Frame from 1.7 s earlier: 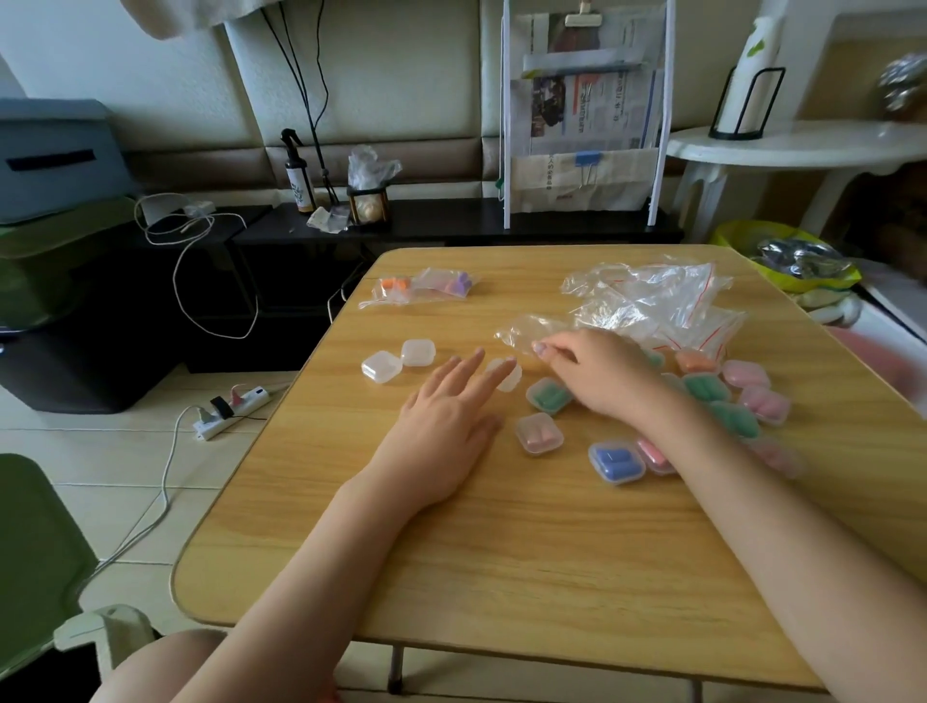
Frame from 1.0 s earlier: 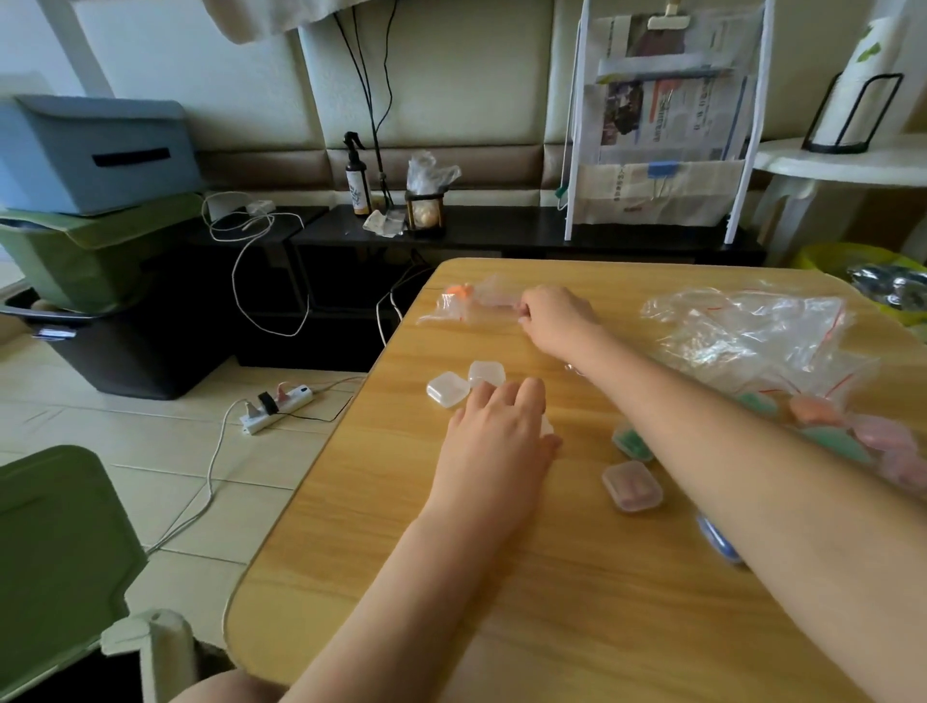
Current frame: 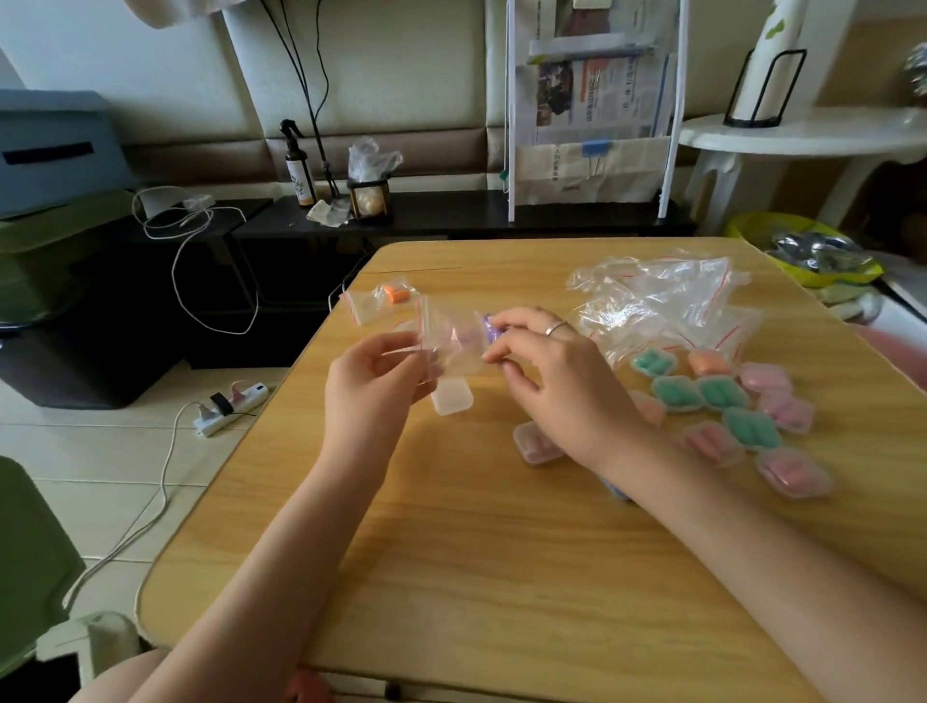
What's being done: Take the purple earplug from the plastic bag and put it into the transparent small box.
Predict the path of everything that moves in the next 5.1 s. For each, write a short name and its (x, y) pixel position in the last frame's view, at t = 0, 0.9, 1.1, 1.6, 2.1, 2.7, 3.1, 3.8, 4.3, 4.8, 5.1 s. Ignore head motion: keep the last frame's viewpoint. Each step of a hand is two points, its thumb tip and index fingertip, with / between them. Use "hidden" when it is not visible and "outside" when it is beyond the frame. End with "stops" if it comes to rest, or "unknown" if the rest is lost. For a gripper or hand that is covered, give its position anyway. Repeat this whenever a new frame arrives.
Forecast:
clear zip bag: (455, 335) (457, 355) (460, 361) (468, 377) (471, 392) (484, 370) (481, 360) (487, 344) (497, 354) stops
pair of purple earplugs: (492, 332) hidden hidden hidden hidden (490, 388) (480, 373) (465, 347) (473, 362) stops
left hand: (426, 355)/(425, 339) (474, 358)/(461, 383) (470, 353)/(460, 379) (456, 341)/(465, 371) (459, 338)/(486, 380) (473, 353)/(461, 407) (496, 368)/(471, 412) (448, 349)/(453, 351) (457, 366)/(438, 345) (451, 359)/(435, 331) (450, 349)/(461, 344)
right hand: (510, 361)/(489, 359) (454, 386)/(459, 378) (466, 373)/(471, 394) (472, 349)/(469, 371) (467, 362)/(468, 384) (501, 345)/(517, 353) (483, 377)/(476, 399) (484, 343)/(457, 316) (471, 371)/(469, 337) (495, 371)/(507, 371) (468, 374)/(470, 348)

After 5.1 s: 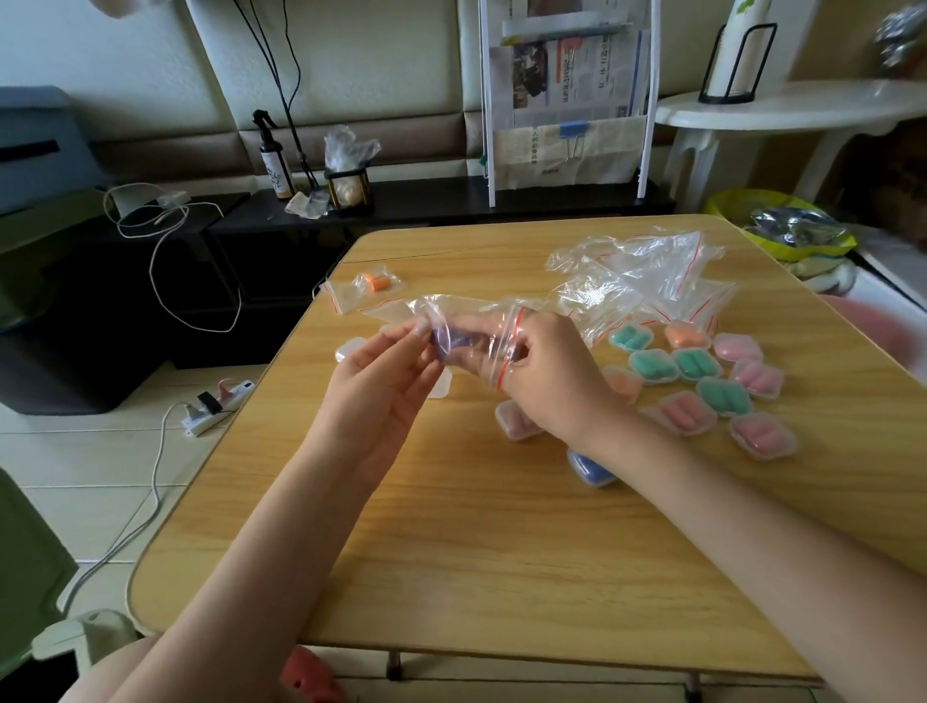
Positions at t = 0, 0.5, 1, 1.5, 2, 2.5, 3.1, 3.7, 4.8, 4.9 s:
clear zip bag: (469, 333) (450, 338) (437, 342) (405, 322) (562, 235) (592, 257) hidden hidden hidden hidden
pair of purple earplugs: (448, 341) (446, 350) (452, 358) (469, 328) (556, 265) (577, 280) (521, 312) (520, 329) (506, 341) (509, 342)
small transparent box: (436, 383) (436, 383) (436, 383) (436, 383) (436, 383) (429, 379) (437, 370) (455, 362) (443, 342) (443, 341)
left hand: (428, 329)/(440, 324) (424, 332)/(428, 345) (404, 330)/(410, 342) (363, 330)/(366, 337) (429, 338)/(419, 341) (431, 371)/(429, 344) (467, 378)/(442, 337) (497, 384)/(470, 323) (431, 325)/(444, 346) (429, 325)/(443, 345)
right hand: (447, 353)/(450, 329) (456, 353)/(474, 358) (472, 357)/(477, 355) (469, 331)/(473, 320) (559, 260)/(559, 266) (584, 268)/(598, 268) (520, 304)/(528, 313) (506, 336)/(492, 346) (451, 349)/(441, 312) (450, 349)/(442, 314)

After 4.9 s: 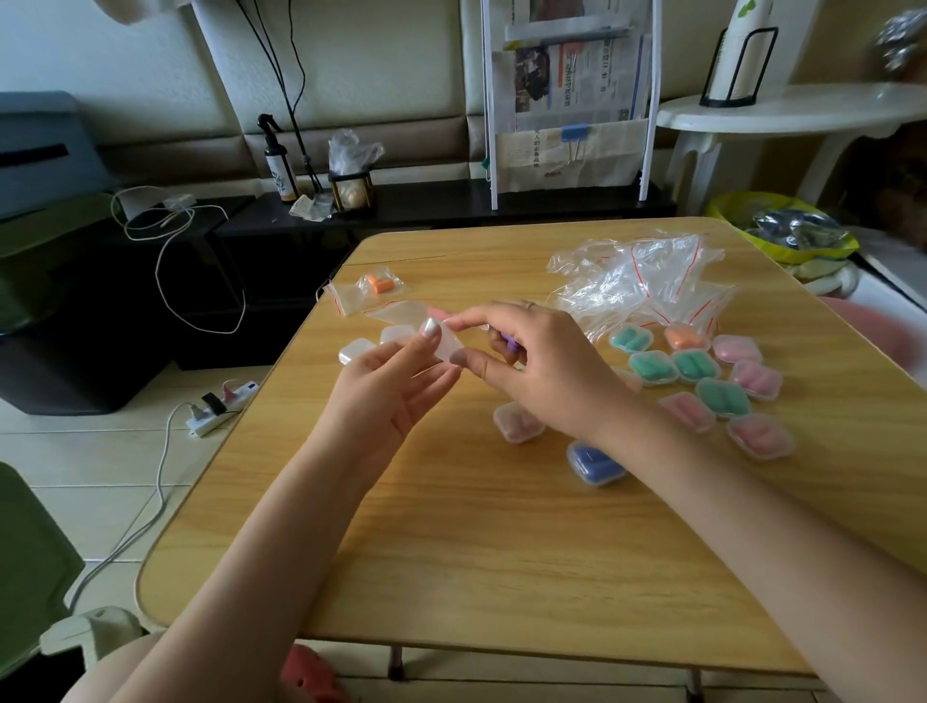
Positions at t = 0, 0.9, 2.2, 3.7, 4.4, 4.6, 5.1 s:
pair of purple earplugs: (510, 344) (511, 331) (461, 353) (456, 352) (456, 348) (457, 346) (476, 364)
small transparent box: (445, 342) (464, 361) (453, 352) (460, 353) (458, 345) (457, 344) (476, 364)
left hand: (431, 326)/(445, 346) (455, 351)/(481, 362) (449, 338)/(469, 349) (453, 353)/(474, 347) (444, 341)/(475, 345) (424, 324)/(477, 340) (382, 356)/(399, 335)
right hand: (452, 350)/(444, 316) (511, 309)/(485, 286) (470, 323)/(479, 328) (468, 348)/(449, 338) (489, 314)/(459, 302) (450, 368)/(449, 328) (477, 367)/(451, 335)

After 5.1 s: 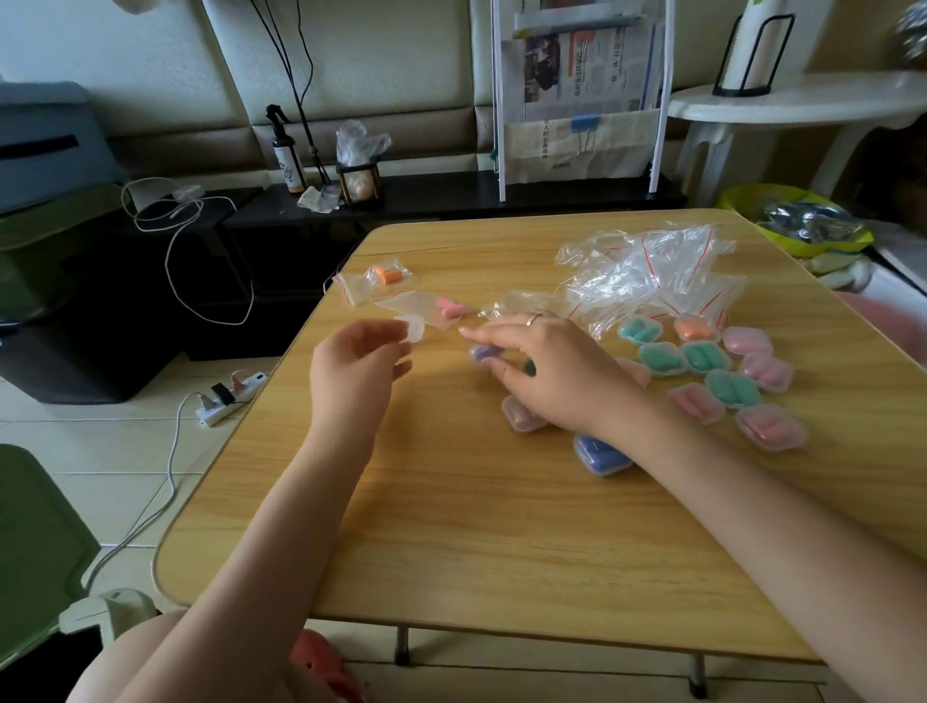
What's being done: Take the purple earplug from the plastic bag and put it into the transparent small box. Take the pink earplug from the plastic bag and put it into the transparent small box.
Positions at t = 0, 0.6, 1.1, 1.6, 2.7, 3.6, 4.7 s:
pair of purple earplugs: (485, 354) (506, 382) stops
small transparent box: (485, 354) (500, 383) stops
clear zip bag: (422, 309) (422, 309) (406, 304) (406, 295) (422, 326) (432, 341) (435, 317)
small transparent box: (372, 344) (377, 343) (408, 370) (393, 411) stops
left hand: (392, 345)/(409, 325) (396, 364)/(376, 311) (428, 371)/(429, 353) (378, 274)/(414, 310) (433, 323)/(424, 329) (420, 311)/(436, 351) (426, 314)/(418, 356)
right hand: (486, 357)/(460, 325) (483, 325)/(478, 340) (434, 319)/(441, 323) (472, 308)/(455, 300) (443, 331)/(440, 338) (433, 318)/(449, 346) (452, 339)/(449, 349)

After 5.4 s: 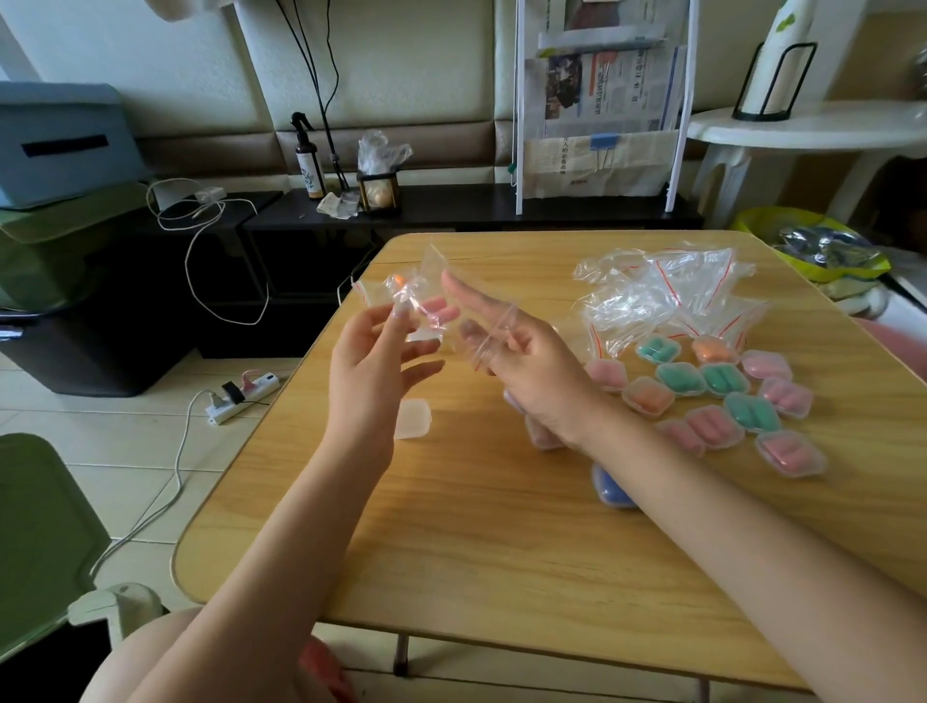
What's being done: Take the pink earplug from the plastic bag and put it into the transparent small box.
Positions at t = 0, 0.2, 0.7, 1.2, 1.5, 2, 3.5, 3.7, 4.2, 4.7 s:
clear zip bag: (461, 307) (463, 313) (453, 320) (410, 314) (417, 310) (597, 277) hidden hidden hidden hidden
pair of pink earplugs: (439, 310) (440, 317) (450, 346) (481, 300) (473, 309) (559, 311) hidden hidden hidden hidden
small transparent box: (411, 419) (411, 419) (411, 419) (411, 419) (411, 419) (422, 396) (466, 369) (464, 374) (467, 362) (462, 352)
left hand: (405, 303)/(416, 308) (422, 316)/(430, 323) (409, 332)/(414, 332) (362, 334)/(364, 328) (410, 322)/(412, 320) (435, 380)/(439, 348) (477, 396)/(476, 347) (473, 397)/(477, 347) (486, 396)/(473, 344) (475, 392)/(446, 352)
right hand: (463, 328)/(452, 271) (460, 332)/(442, 297) (441, 352)/(460, 294) (476, 304)/(471, 300) (466, 312)/(462, 310) (554, 303)/(564, 306) (511, 324)/(484, 356) (449, 353)/(475, 372) (453, 335)/(464, 376) (465, 325)/(482, 355)

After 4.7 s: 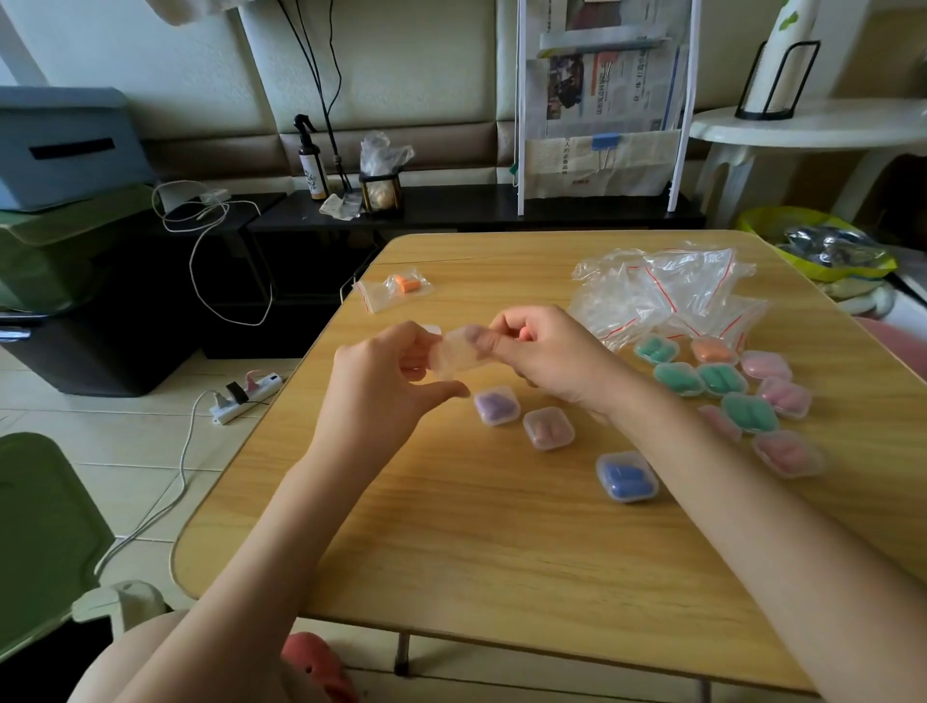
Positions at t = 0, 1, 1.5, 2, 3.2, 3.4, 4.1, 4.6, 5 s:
pair of pink earplugs: hidden (469, 340) (457, 345) (454, 340) (456, 356) (458, 355) (456, 344) (462, 354) (521, 314)
small transparent box: (458, 352) (456, 346) (455, 349) (448, 353) (457, 357) (457, 354) (455, 344) (462, 354) (520, 313)
left hand: (472, 393)/(442, 353) (460, 341)/(442, 349) (472, 351)/(452, 344) (437, 359)/(430, 349) (447, 351)/(440, 349) (428, 334)/(446, 349) (454, 346)/(436, 330) (450, 347)/(444, 351) (464, 354)/(459, 344)
right hand: (461, 326)/(479, 356) (467, 337)/(466, 325) (460, 338)/(457, 335) (465, 323)/(465, 319) (480, 305)/(452, 294) (480, 304)/(461, 325) (452, 337)/(433, 339) (451, 353)/(439, 326) (506, 326)/(502, 287)

